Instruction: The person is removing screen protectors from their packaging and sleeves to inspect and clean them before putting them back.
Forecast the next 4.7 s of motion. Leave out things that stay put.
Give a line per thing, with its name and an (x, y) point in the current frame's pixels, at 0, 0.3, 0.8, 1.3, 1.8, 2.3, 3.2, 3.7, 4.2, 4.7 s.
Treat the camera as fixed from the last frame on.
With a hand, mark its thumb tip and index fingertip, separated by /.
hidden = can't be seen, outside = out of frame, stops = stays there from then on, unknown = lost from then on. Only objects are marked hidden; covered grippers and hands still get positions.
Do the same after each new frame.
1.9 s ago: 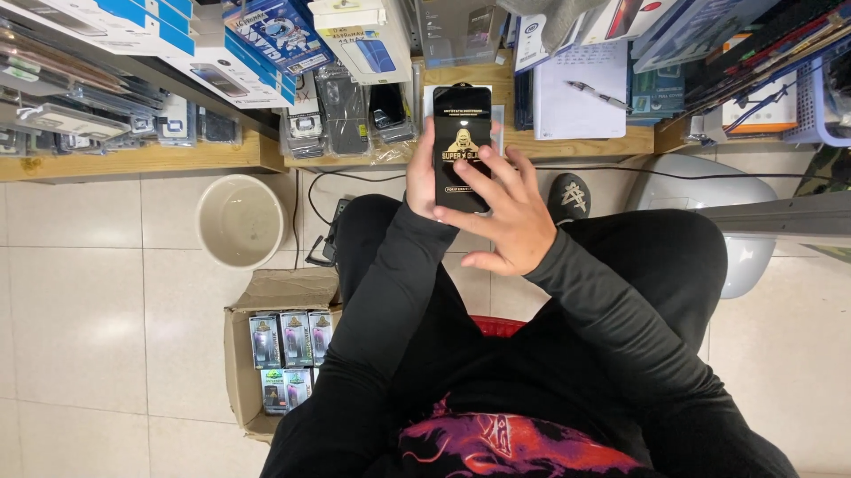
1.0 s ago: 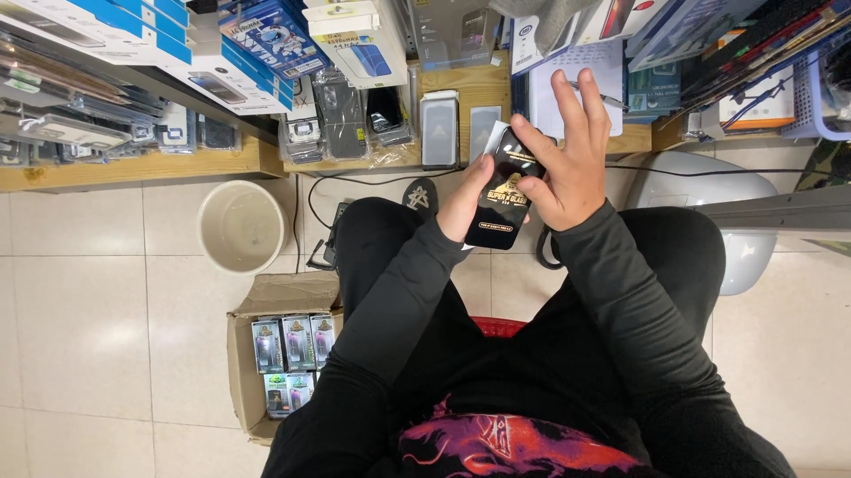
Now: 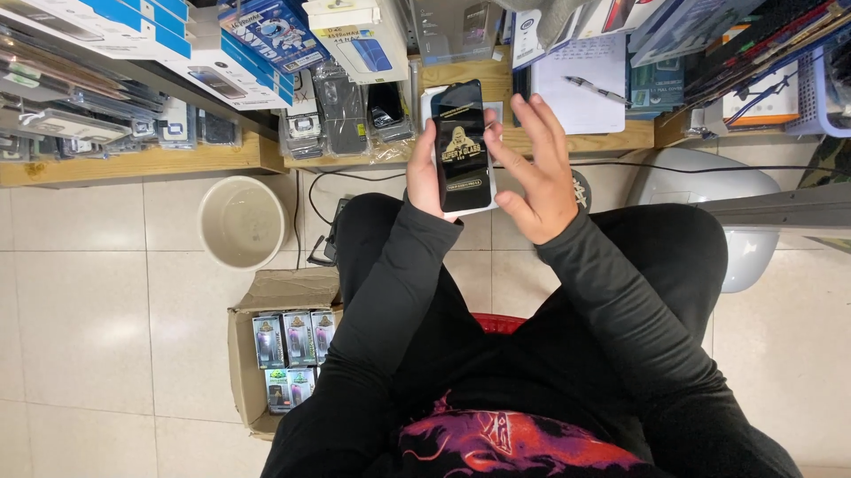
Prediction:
black screen protector with gold logo: (461, 146) (449, 141) (435, 130) (429, 127) (428, 127) (440, 130) (467, 140) (507, 175) (525, 163) (554, 157)
white translucent sleeve: (457, 153) (452, 150) (439, 146) (436, 149) (435, 149) (438, 147) (444, 140) (498, 146) (508, 147) (490, 128)
left hand: (432, 114)/(476, 106) (418, 117)/(465, 106) (392, 112)/(441, 89) (386, 114)/(435, 87) (381, 114)/(429, 85) (396, 113)/(445, 95) (457, 125)/(460, 103) (522, 192)/(507, 106) (541, 199)/(518, 108) (505, 147)/(496, 107)
right hand: (499, 201)/(483, 135) (492, 212)/(473, 148) (471, 245)/(447, 187) (485, 216)/(470, 159) (486, 217)/(478, 154) (474, 237)/(453, 181) (489, 239)/(460, 196) (548, 180)/(508, 142) (538, 138)/(539, 98) (610, 109)/(563, 79)

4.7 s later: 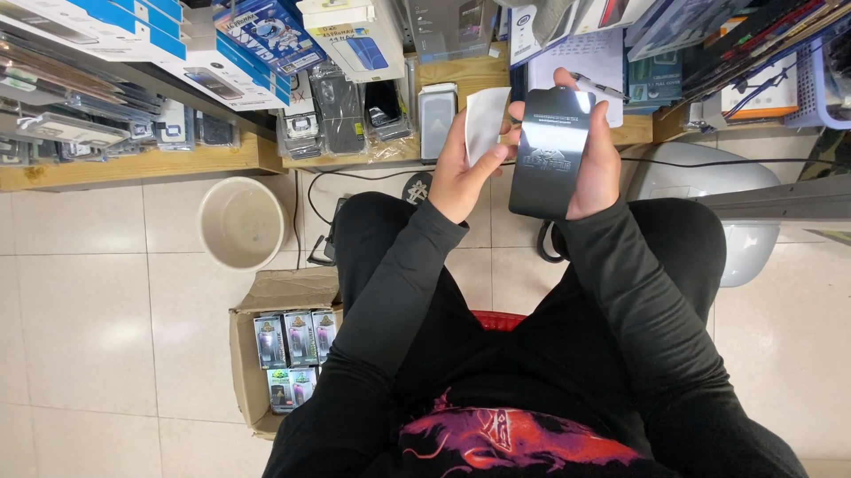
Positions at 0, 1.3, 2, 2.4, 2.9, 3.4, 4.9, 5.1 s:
black screen protector with gold logo: (549, 154) (546, 161) (544, 160) (543, 160) (543, 161) (543, 164) (573, 122) (554, 143)
white translucent sleeve: (485, 126) (486, 129) (487, 129) (488, 130) (487, 129) (489, 130) (521, 151) (535, 160)
left hand: (500, 145)/(492, 105) (499, 146)/(490, 116) (501, 143)/(493, 115) (501, 142)/(493, 115) (499, 143)/(492, 112) (499, 145)/(495, 112) (525, 164)/(526, 139) (538, 178)/(537, 147)
right hand: (604, 105)/(557, 76) (598, 113)/(537, 87) (595, 109)/(540, 90) (594, 109)/(539, 90) (596, 113)/(536, 91) (596, 122)/(539, 92) (614, 99)/(634, 67) (570, 114)/(594, 78)

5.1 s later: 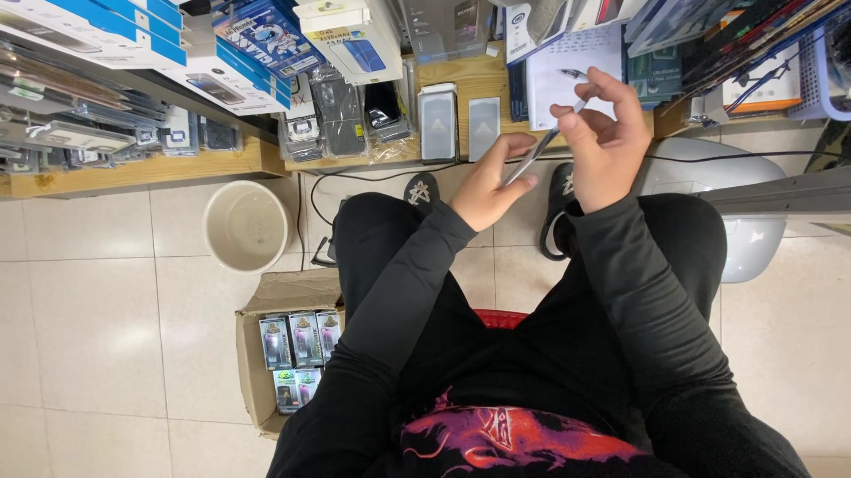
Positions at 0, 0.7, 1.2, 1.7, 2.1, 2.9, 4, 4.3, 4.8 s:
white translucent sleeve: (532, 157) (499, 191) (442, 158) (499, 161) (504, 180) (453, 160) (442, 101) (443, 92) (434, 101)
left hand: (535, 175)/(533, 144) (502, 166)/(546, 142) (404, 97)/(441, 87) (511, 147)/(509, 151) (524, 160)/(513, 169) (415, 100)/(440, 120) (424, 133)/(426, 120) (430, 131)/(434, 127) (475, 148)/(477, 175)
right hand: (564, 110)/(586, 74) (576, 114)/(551, 114) (465, 203)/(470, 220) (518, 143)/(510, 155) (539, 121)/(540, 152) (468, 183)/(472, 201) (482, 188)/(477, 185) (465, 220)/(465, 208) (472, 227)/(472, 213)

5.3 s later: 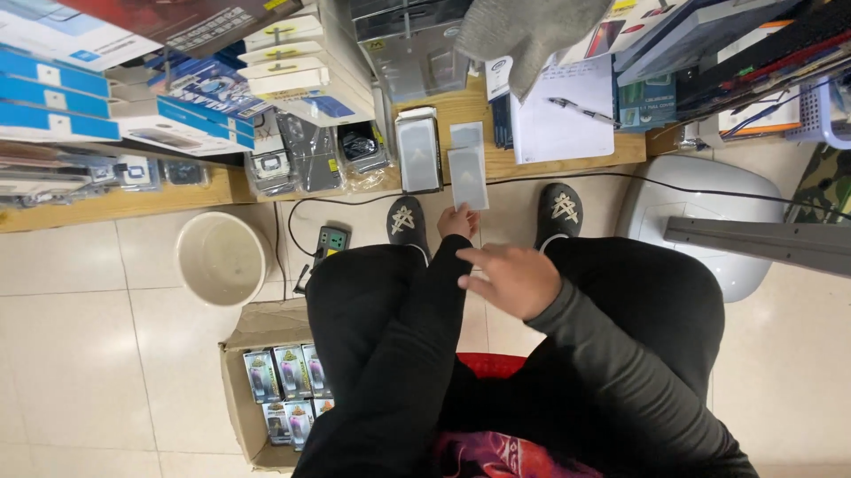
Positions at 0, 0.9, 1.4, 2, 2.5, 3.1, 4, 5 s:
black screen protector with gold logo: hidden hidden hidden hidden (552, 195) (540, 205) (475, 216) (421, 181)
black screen protector with gold logo: hidden hidden hidden (428, 110) (552, 195) (540, 205) (475, 216) (421, 181)
white translucent sleeve: (468, 178) (447, 133) (451, 178) (443, 189) (534, 296) (519, 285) (463, 221) (403, 200)
left hand: (465, 204)/(466, 208) (411, 107)/(485, 97) (386, 136)/(497, 133) (390, 153)/(480, 147) (504, 229)/(598, 270) (492, 204)/(571, 224) (440, 173)/(503, 177) (368, 145)/(449, 142)
right hand: (459, 275)/(462, 256) (462, 195)/(464, 211) (463, 235)/(465, 248) (485, 225)/(481, 222) (631, 126)/(541, 108) (626, 127)/(546, 114) (514, 218)/(498, 137) (429, 304)/(396, 255)

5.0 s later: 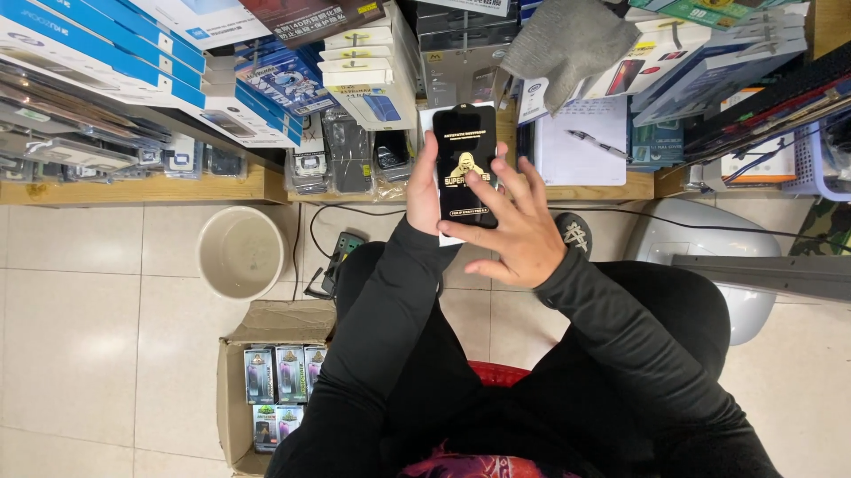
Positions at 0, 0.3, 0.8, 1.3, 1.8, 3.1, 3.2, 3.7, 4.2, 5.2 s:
black screen protector with gold logo: (467, 167) (504, 195) (502, 197) (495, 192) (521, 215) (480, 175) (474, 173) (428, 151) (445, 152) (440, 150)
black screen protector with gold logo: (467, 167) (504, 195) (502, 197) (495, 192) (521, 215) (480, 175) (474, 173) (428, 151) (445, 152) (440, 150)
white translucent sleeve: (449, 182) (475, 195) (475, 197) (469, 194) (505, 180) (463, 190) (459, 187) (430, 163) (444, 169) (441, 169)
left hand: (425, 131)/(495, 135) (472, 156)/(530, 155) (468, 153)/(514, 152) (464, 147)/(506, 148) (508, 168)/(546, 193) (442, 140)/(506, 132) (437, 135)/(494, 130) (384, 126)/(433, 104) (397, 130)/(416, 95) (390, 129)/(413, 95)
right hand: (464, 274)/(439, 228) (504, 235)/(483, 181) (517, 233)/(503, 166) (487, 249)/(461, 201) (539, 218)/(525, 148) (517, 212)/(512, 142) (510, 217)/(503, 148) (496, 252)/(475, 195) (474, 269)/(453, 215) (488, 254)/(470, 197)

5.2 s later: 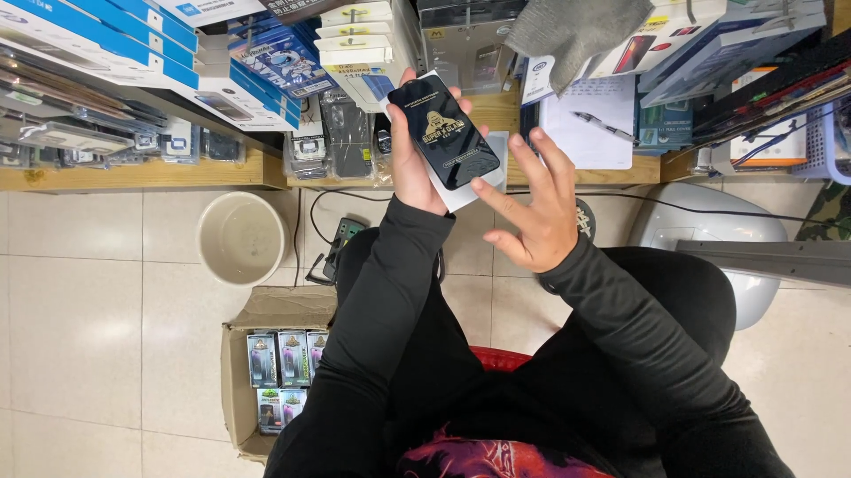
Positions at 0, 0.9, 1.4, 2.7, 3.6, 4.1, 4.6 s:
black screen protector with gold logo: (443, 131) (512, 180) (527, 183) (561, 180) stops
black screen protector with gold logo: (443, 131) (512, 180) (527, 183) (561, 180) stops
white translucent sleeve: (444, 151) (490, 171) (516, 159) (500, 146) stops
left hand: (391, 109)/(415, 73) (484, 132)/(507, 88) (549, 189)/(539, 117) (521, 152)/(504, 97) (516, 149)/(506, 106) stops
right hand: (492, 240)/(474, 180) (526, 216)/(495, 161) (567, 172)/(553, 113) (620, 129)/(554, 106) (612, 122)/(552, 104) (613, 120)/(551, 100) (615, 127)/(550, 110)

